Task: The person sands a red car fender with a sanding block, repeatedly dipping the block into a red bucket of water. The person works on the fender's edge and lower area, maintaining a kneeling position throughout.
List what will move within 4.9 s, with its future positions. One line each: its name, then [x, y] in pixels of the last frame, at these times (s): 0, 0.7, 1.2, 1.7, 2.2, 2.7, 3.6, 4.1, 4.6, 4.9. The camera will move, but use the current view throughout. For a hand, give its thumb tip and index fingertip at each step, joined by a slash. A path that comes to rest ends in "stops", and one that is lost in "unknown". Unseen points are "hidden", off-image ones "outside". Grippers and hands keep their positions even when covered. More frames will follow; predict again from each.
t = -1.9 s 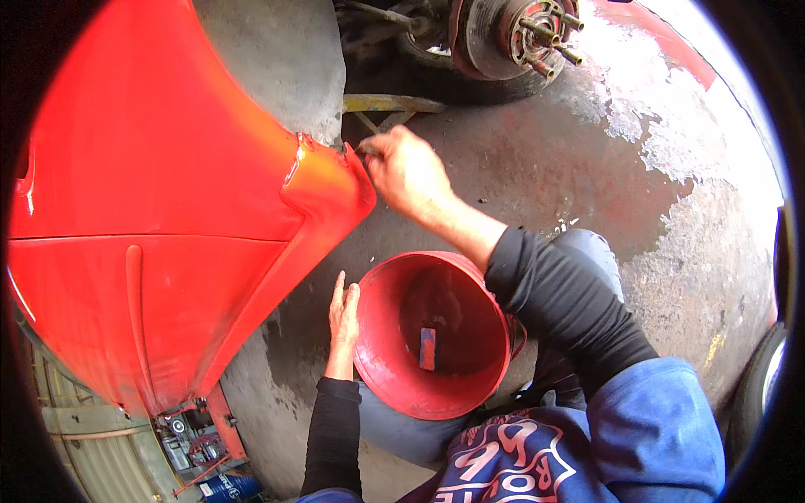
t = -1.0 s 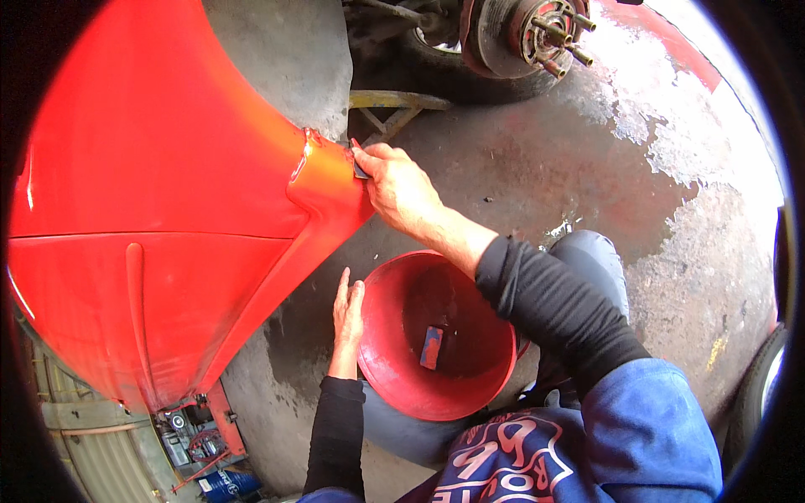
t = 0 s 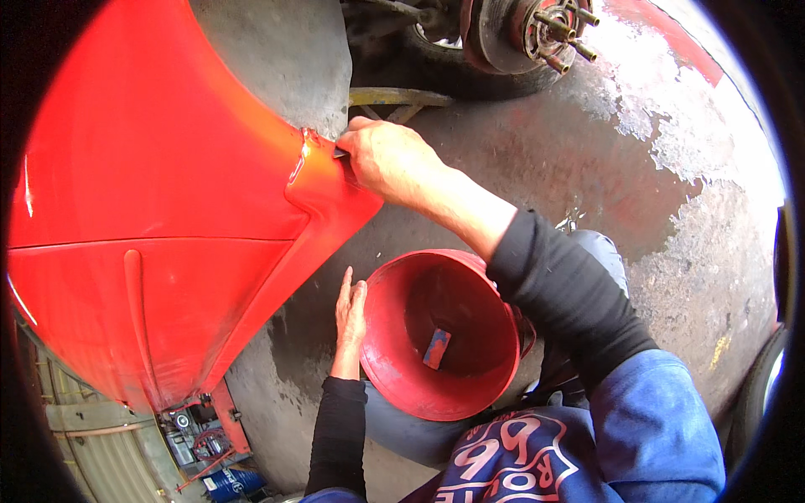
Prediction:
dark sandpaper sheet with yellow backing: [342, 152] [327, 147] [350, 143] [348, 173] [340, 128] [307, 142] [335, 110] [318, 121] [340, 104] [339, 104]
left hand: [360, 282]/[346, 266] [360, 280]/[345, 265] [361, 282]/[350, 269] [386, 298]/[382, 291] [331, 261]/[358, 244] [342, 289]/[341, 283] [349, 289]/[352, 284] stops
right hand: [359, 165]/[354, 160] [338, 157]/[320, 129] [366, 147]/[346, 124] [364, 170]/[346, 149] [357, 138]/[342, 124] [308, 143]/[316, 147] [339, 103]/[330, 97] [317, 130]/[315, 126] [333, 80]/[342, 53] [334, 113]/[327, 119]

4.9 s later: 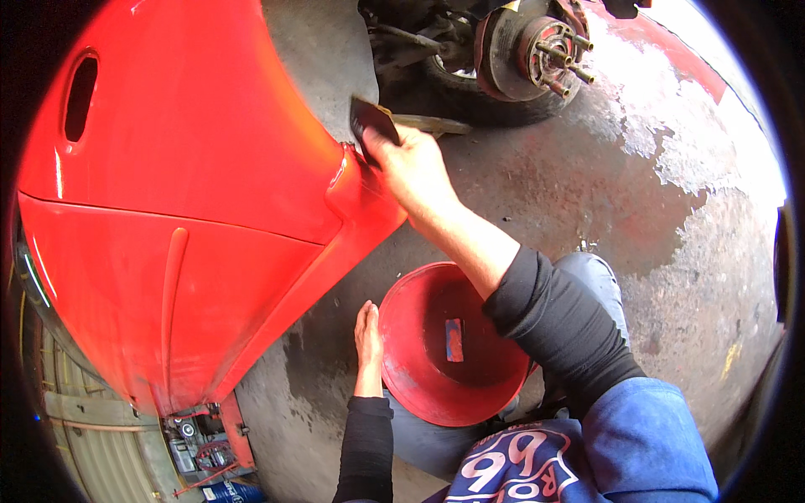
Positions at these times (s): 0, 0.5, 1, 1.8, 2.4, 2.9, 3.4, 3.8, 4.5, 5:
dark sandpaper sheet with yellow backing: [371, 124] [330, 92] [326, 96] [374, 105] [353, 101] [368, 100] [377, 116] [357, 100] [361, 103] [461, 85]
left hand: [373, 306]/[372, 302] [376, 306]/[374, 300] [375, 305]/[373, 299] [348, 270]/[379, 255] [369, 305]/[374, 303] [368, 302]/[374, 298] [372, 302]/[373, 297] [375, 302]/[371, 297] [372, 306]/[364, 300] [444, 302]/[454, 297]
right hand: [367, 132]/[360, 138] [349, 129]/[334, 130] [352, 125]/[344, 122] [367, 132]/[366, 128] [341, 154]/[337, 160] [362, 146]/[359, 154] [344, 149]/[354, 171] [347, 140]/[356, 164] [355, 145]/[359, 168] [428, 120]/[434, 145]

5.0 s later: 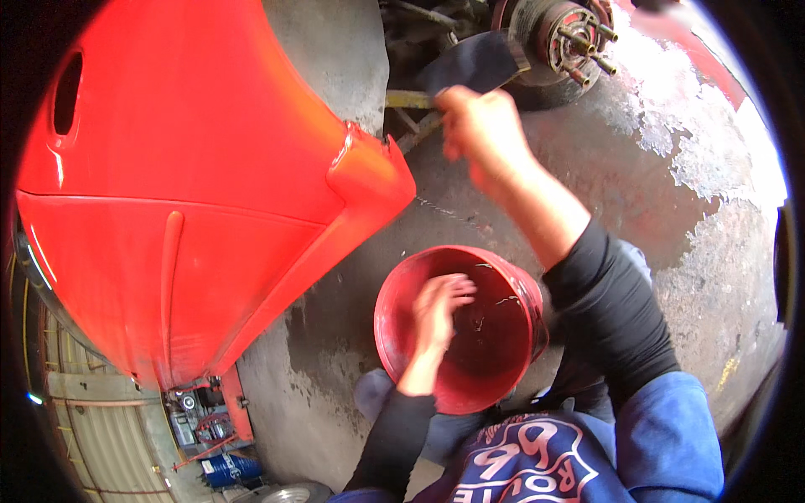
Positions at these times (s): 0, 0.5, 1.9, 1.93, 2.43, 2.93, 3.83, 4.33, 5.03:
dark sandpaper sheet with yellow backing: [475, 65] [478, 45] [349, 118] [353, 126] [398, 64] [379, 85] [392, 75] [426, 94] [396, 109]
left hand: [447, 286]/[457, 282] [377, 234]/[399, 229] [290, 214]/[321, 187] [286, 212]/[317, 186] [365, 288]/[372, 290] stops
right hand: [439, 100]/[444, 127] [440, 77]/[442, 94] [367, 135]/[359, 129] [364, 134]/[357, 128] [383, 99]/[383, 101] [350, 118]/[354, 125] [371, 124]/[381, 113] [395, 119]/[402, 123] [365, 134]/[366, 141]

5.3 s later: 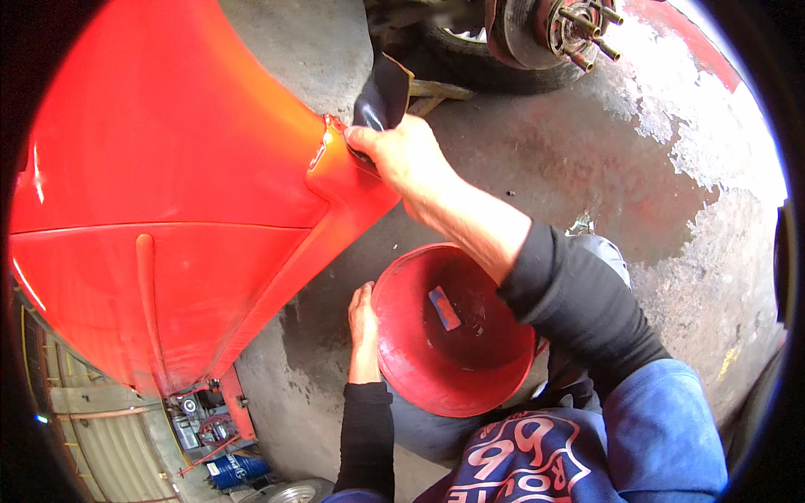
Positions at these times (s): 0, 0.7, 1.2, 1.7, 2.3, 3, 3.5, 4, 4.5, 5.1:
dark sandpaper sheet with yellow backing: [381, 99] [379, 95] [379, 97] [387, 94] [369, 92] [419, 67] [386, 79] [361, 127] [368, 127] [392, 113]
left hand: [364, 286]/[372, 282] [364, 285]/[372, 281] [364, 284]/[369, 281] [460, 309]/[471, 308] [326, 235]/[358, 200] [348, 198]/[350, 172] [379, 197]/[370, 182] [385, 272]/[372, 269] [384, 290]/[376, 285] [383, 292]/[375, 284]
right hand: [351, 128]/[353, 132] [347, 127]/[349, 132] [353, 132]/[360, 138] [355, 129]/[361, 132] [346, 133]/[349, 136] [396, 84]/[400, 97] [382, 110]/[394, 116] [370, 152]/[373, 143] [381, 153]/[383, 151] [397, 143]/[390, 130]

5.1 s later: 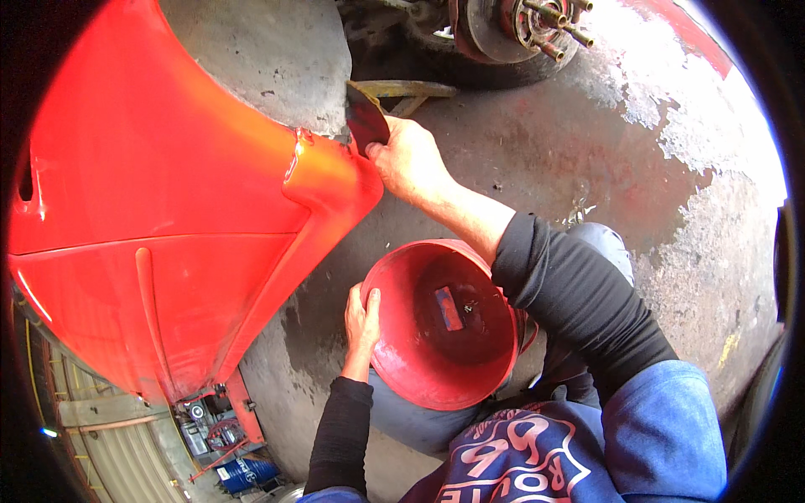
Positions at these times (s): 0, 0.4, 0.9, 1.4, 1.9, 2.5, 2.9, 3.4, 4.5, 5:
dark sandpaper sheet with yellow backing: [366, 118] [341, 120] [358, 148] [378, 91] [331, 117] [385, 106] [380, 122] [356, 101] [384, 130] [377, 119]
left hand: [374, 291]/[366, 283] [375, 289]/[366, 280] [367, 285]/[359, 278] [465, 292]/[477, 295] [314, 234]/[330, 224] [347, 282]/[362, 283] [353, 279]/[367, 280] [355, 280]/[366, 280] stops
right hand: [372, 147]/[365, 135] [355, 147]/[341, 133] [379, 157]/[370, 143] [381, 120]/[375, 112] [354, 147]/[344, 136] [357, 136]/[364, 130] [351, 146]/[360, 147] [339, 140]/[343, 136] [361, 137]/[359, 150] [358, 130]/[358, 143]

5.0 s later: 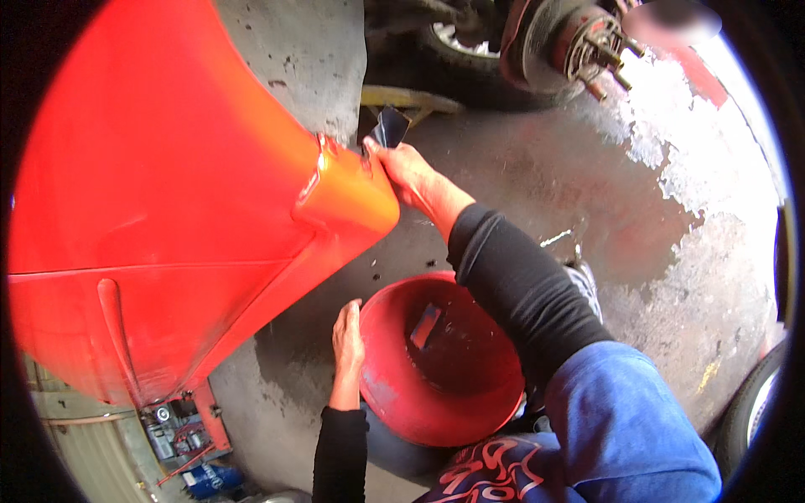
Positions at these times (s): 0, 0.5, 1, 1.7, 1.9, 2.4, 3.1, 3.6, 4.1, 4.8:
dark sandpaper sheet with yellow backing: [389, 130] [396, 125] [393, 166] [424, 98] [425, 123] [384, 174] [389, 176] [369, 122] [414, 143] [397, 209]
left hand: [348, 303]/[358, 300] [349, 299]/[356, 298] [352, 298]/[358, 296] [471, 313]/[488, 318] [378, 283]/[398, 278] [349, 271]/[392, 270] [283, 211]/[314, 183] [339, 301]/[346, 291] [340, 226]/[360, 180] [294, 299]/[309, 251]
right hand: [367, 139]/[364, 153] [381, 142]/[379, 159] [384, 151]/[376, 172] [449, 127]/[435, 112] [438, 134]/[430, 133] [369, 140]/[369, 164] [380, 147]/[359, 164] [365, 154]/[361, 159] [405, 140]/[411, 158] [388, 155]/[369, 179]

